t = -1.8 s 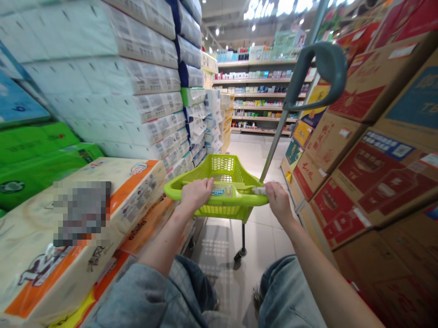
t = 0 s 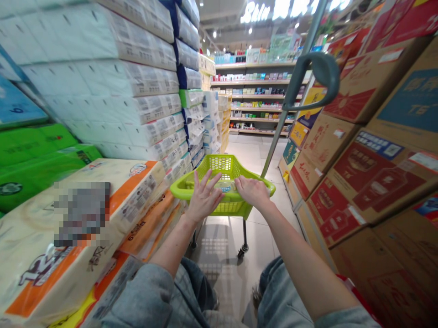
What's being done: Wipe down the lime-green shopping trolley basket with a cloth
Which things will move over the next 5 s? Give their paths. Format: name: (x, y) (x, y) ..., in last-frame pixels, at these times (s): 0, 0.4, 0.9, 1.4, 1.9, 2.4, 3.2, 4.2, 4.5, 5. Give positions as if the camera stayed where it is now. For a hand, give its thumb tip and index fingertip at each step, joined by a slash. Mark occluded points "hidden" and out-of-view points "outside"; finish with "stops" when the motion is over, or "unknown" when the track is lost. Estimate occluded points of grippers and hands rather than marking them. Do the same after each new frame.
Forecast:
small white cloth: hidden (261, 194) (260, 188) (257, 188) (256, 189) (251, 188) (243, 187) (240, 188) (241, 183) (218, 178)
left hand: (222, 195)/(219, 195) (219, 179)/(213, 169) (219, 180)/(217, 179) (221, 179)/(219, 180) (217, 179)/(216, 174) (205, 180)/(200, 190) stops
right hand: (236, 180)/(241, 185) (231, 182)/(233, 179) (230, 181)/(228, 177) (226, 180)/(222, 179) (227, 185)/(221, 181) (227, 175)/(229, 180) (215, 181)/(213, 177) (212, 184)/(210, 180) (211, 175)/(214, 182) (218, 173)/(221, 181)

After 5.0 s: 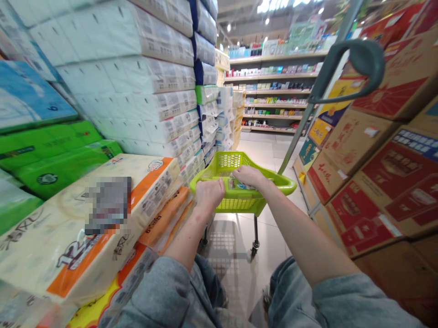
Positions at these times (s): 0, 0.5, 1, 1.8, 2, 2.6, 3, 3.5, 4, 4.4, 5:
lime-green shopping trolley: (236, 183) (246, 183) (252, 183) (249, 182) (248, 182) (244, 181) (244, 180) (246, 180) (246, 180) (248, 181) (250, 182)
small white cloth: (234, 177) (258, 177) (273, 178) (271, 176) (272, 177) (261, 181) (257, 175) (253, 175) (277, 176) (269, 176) (259, 176)
left hand: (221, 179)/(216, 189) (235, 181)/(229, 192) (238, 180)/(231, 190) (233, 179)/(224, 188) (232, 180)/(223, 188) (234, 180)/(226, 188) (240, 179)/(231, 187) (242, 180)/(232, 188) (243, 181)/(235, 188) (245, 182)/(236, 190) (246, 183)/(239, 191)
right hand: (234, 172)/(237, 180) (261, 172)/(262, 182) (277, 172)/(276, 183) (275, 172)/(277, 180) (278, 179)/(275, 180) (263, 186)/(259, 178) (260, 177)/(259, 171) (255, 176)/(252, 174) (253, 177)/(250, 176) (250, 174)/(252, 180) (243, 176)/(249, 181)

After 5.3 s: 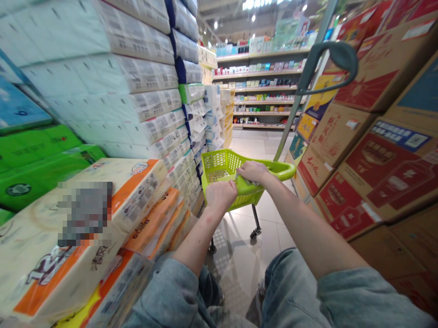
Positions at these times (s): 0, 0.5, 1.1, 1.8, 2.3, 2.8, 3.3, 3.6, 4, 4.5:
small white cloth: (241, 173) (260, 168) (258, 172) (254, 175) (253, 177) (243, 184) hidden hidden hidden hidden
left hand: (232, 180)/(226, 189) (232, 180)/(226, 189) (231, 180)/(226, 188) (236, 180)/(230, 189) (225, 181)/(220, 191) (228, 178)/(227, 187) (231, 178)/(235, 183) (227, 180)/(233, 188) (229, 180)/(236, 186) (229, 182)/(237, 185)
right hand: (237, 169)/(242, 174) (262, 162)/(263, 169) (261, 173)/(258, 169) (257, 178)/(253, 172) (257, 178)/(254, 173) (244, 189)/(239, 181) (240, 181)/(242, 188) (241, 180)/(245, 189) (241, 184)/(245, 192) (236, 186)/(240, 193)

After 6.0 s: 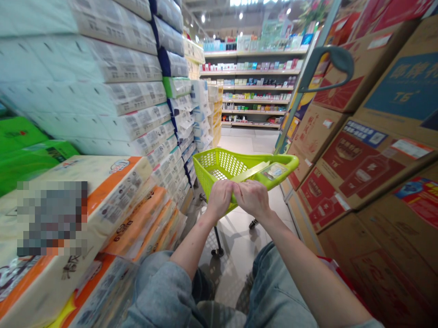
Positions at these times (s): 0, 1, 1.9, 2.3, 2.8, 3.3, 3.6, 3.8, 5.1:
lime-green shopping trolley: (233, 177) (229, 179) (228, 184) (224, 185) (218, 186) (221, 185) (222, 186) stops
small white cloth: hidden hidden (274, 191) (290, 195) (285, 202) (285, 199) (284, 202) (284, 196) (249, 181)
left hand: (231, 184)/(237, 189) (224, 186)/(230, 188) (249, 196)/(249, 192) (247, 197)/(242, 195) (247, 197)/(244, 195) (243, 199)/(240, 193) (243, 199)/(241, 193) (245, 200)/(241, 196) (250, 200)/(245, 197)
right hand: (235, 185)/(238, 193) (234, 191)/(237, 193) (275, 181)/(269, 194) (261, 185)/(266, 192) (249, 187)/(255, 192) (247, 183)/(256, 191) (246, 189)/(252, 190) (251, 187)/(254, 192) (250, 182)/(248, 180)

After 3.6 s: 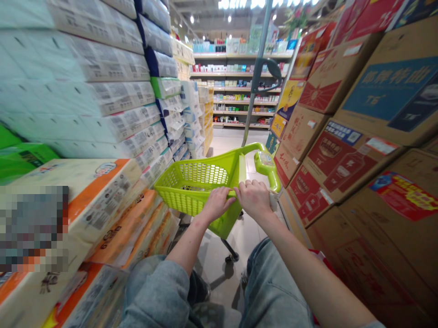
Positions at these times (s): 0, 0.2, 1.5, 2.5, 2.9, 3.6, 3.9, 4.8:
small white cloth: (272, 199) (273, 194) (240, 180) (240, 179) (241, 178) (239, 167) (240, 162) (243, 166)
left hand: (235, 198)/(233, 192) (237, 199)/(233, 196) (241, 199)/(237, 196) (243, 199)/(234, 197) (246, 196)/(233, 199) (244, 186)/(233, 199) (244, 189)/(234, 202) (243, 191)/(238, 201)
right hand: (237, 188)/(243, 189) (242, 186)/(245, 191) (241, 181)/(240, 180) (248, 184)/(241, 179) (248, 184)/(240, 179) (244, 171)/(241, 166) (244, 170)/(242, 161) (248, 172)/(247, 170)

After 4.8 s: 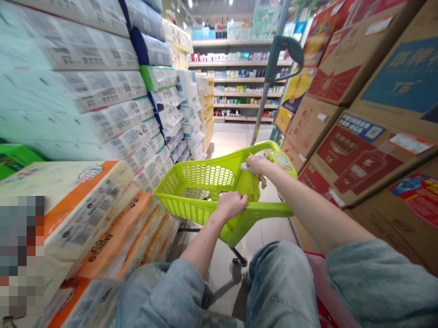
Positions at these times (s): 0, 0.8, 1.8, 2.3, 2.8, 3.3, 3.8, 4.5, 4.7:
small white cloth: (246, 167) (248, 187) (256, 184) (252, 195) (245, 196) (239, 197) (233, 198) hidden hidden
left hand: (245, 196)/(239, 206) (242, 196)/(238, 205) (224, 198)/(221, 202) (225, 195)/(223, 203) (232, 196)/(228, 203) (217, 196)/(213, 201) (219, 195)/(214, 203) (221, 199)/(217, 206) (218, 199)/(217, 202)
right hand: (251, 173)/(250, 170) (259, 193)/(253, 193) (258, 180)/(260, 188) (252, 191)/(257, 197) (247, 196)/(252, 200) (248, 192)/(252, 197) (232, 200)/(235, 199) (241, 200)/(242, 198) (237, 203)/(237, 198)

